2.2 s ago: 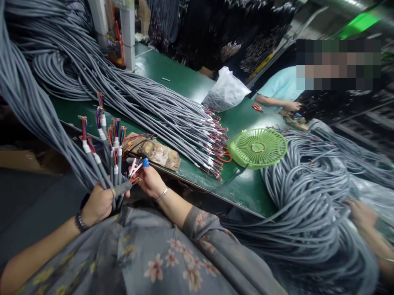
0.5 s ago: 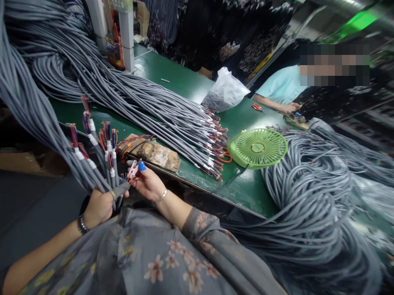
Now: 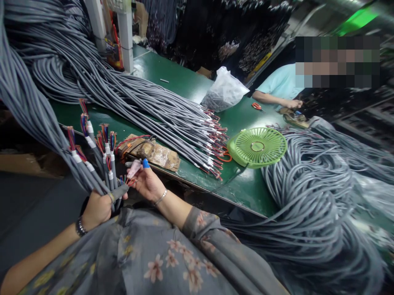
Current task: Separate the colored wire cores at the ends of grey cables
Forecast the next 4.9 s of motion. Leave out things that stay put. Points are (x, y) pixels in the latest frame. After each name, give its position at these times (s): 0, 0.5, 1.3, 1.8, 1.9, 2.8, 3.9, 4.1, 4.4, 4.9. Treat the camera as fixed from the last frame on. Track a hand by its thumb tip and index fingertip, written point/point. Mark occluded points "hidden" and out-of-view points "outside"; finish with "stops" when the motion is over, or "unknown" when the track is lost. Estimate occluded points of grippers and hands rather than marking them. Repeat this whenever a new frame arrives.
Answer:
bundle of grey cables: (97, 179) (94, 178) (95, 183) (104, 187) (100, 187) (92, 183) (100, 179) (100, 180) (91, 182) (95, 177)
left hand: (129, 187)/(123, 193) (128, 184)/(122, 189) (130, 187)/(125, 191) (134, 196)/(122, 203) (132, 194)/(120, 202) (125, 191)/(119, 193) (132, 184)/(124, 191) (132, 187)/(124, 191) (125, 189)/(120, 195) (127, 183)/(122, 190)
right hand: (139, 153)/(130, 168) (137, 156)/(130, 168) (137, 161)/(128, 177) (120, 192)/(126, 189) (120, 191)/(129, 188) (121, 190)/(130, 189) (133, 157)/(132, 170) (135, 156)/(132, 170) (136, 155)/(132, 169) (135, 153)/(131, 166)

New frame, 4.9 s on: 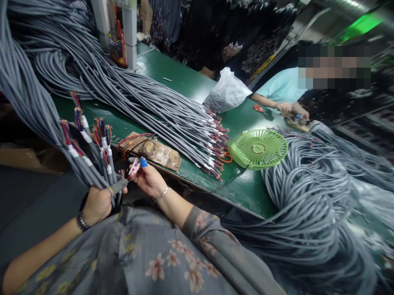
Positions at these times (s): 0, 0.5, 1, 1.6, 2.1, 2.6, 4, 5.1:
right hand: (137, 151)/(132, 163) (121, 185)/(128, 184) (121, 186)/(130, 186) (121, 183)/(127, 180) (130, 165)/(134, 176) (138, 152)/(132, 169) (138, 153)/(131, 166) (138, 154)/(134, 166)

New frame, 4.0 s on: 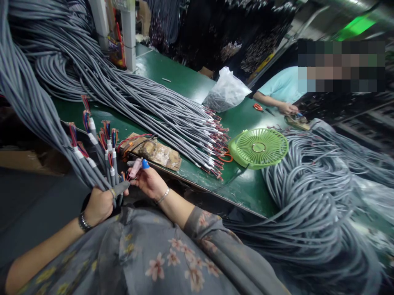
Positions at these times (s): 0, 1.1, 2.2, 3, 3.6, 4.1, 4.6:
bundle of grey cables: (99, 176) (94, 176) (66, 168) (75, 174) (86, 181) outside (82, 173)
single grey cable: hidden hidden hidden hidden hidden (115, 183) (123, 188)
left hand: (130, 183)/(124, 189) (127, 182)/(122, 188) (102, 174)/(98, 178) (109, 178)/(95, 188) (90, 169)/(89, 171) (36, 164)/(34, 180) (118, 179)/(114, 182)
right hand: (138, 153)/(131, 166) (139, 154)/(134, 167) (101, 204)/(109, 198) (112, 209)/(110, 203) (104, 211)/(111, 210) (120, 209)/(127, 209) (117, 210)/(128, 208)

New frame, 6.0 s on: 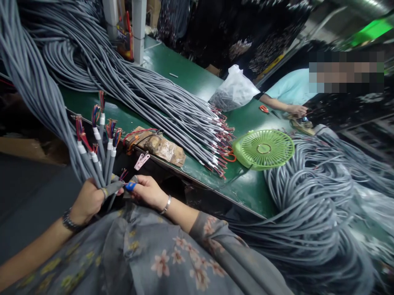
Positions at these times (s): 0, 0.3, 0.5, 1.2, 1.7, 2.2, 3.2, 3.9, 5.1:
bundle of grey cables: (98, 170) (103, 173) (112, 177) (97, 172) (110, 178) (106, 175) (101, 169) (112, 162) (107, 163)
left hand: (127, 183)/(119, 189) (129, 187)/(116, 196) (130, 194)/(122, 198) (127, 184)/(119, 189) (128, 195)/(119, 200) (130, 189)/(123, 193) (130, 184)/(122, 187) (136, 182)/(129, 185) (136, 177)/(129, 182)
right hand: (118, 184)/(130, 189) (120, 184)/(124, 180) (116, 186)/(127, 182) (122, 181)/(128, 181) (116, 183)/(125, 183) (114, 183)/(128, 182) (121, 179)/(128, 179) (142, 148)/(134, 160) (141, 149)/(137, 159)

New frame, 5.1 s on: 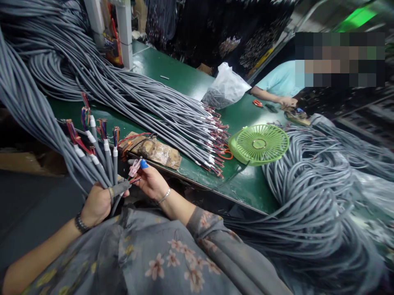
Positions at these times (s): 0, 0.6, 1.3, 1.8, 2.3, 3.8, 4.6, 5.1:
bundle of grey cables: (100, 173) (97, 177) (98, 176) (101, 175) (90, 180) (92, 183) (94, 178) (95, 177)
left hand: (131, 185)/(125, 190) (127, 190)/(121, 194) (132, 184)/(121, 187) (135, 185)/(123, 187) (123, 188)/(116, 192) (126, 191)/(119, 195) (127, 187)/(122, 194) (129, 184)/(124, 190)
right hand: (135, 155)/(132, 166) (139, 152)/(132, 167) (134, 153)/(124, 164) (136, 152)/(128, 165) (140, 152)/(129, 165) (121, 186)/(128, 184) (122, 188)/(132, 185) (135, 162)/(135, 173)

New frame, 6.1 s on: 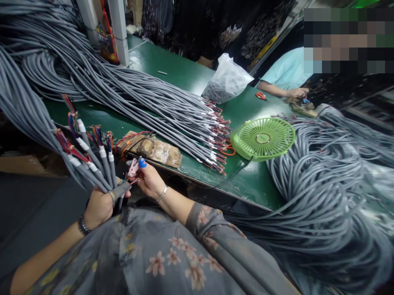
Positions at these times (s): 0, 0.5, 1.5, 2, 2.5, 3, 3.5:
bundle of grey cables: (97, 176) (93, 182) (109, 185) (92, 182) (100, 185) (89, 181) (102, 175)
left hand: (128, 186)/(126, 191) (126, 188)/(124, 196) (132, 196)/(126, 195) (125, 190)/(119, 191) (129, 192)/(122, 195) (127, 189)/(119, 191) (136, 184)/(128, 186)
right hand: (136, 152)/(131, 167) (127, 190)/(128, 186) (115, 193)/(129, 188) (118, 190)/(131, 188) (112, 188)/(125, 186) (133, 167)/(134, 180) (137, 156)/(131, 170)

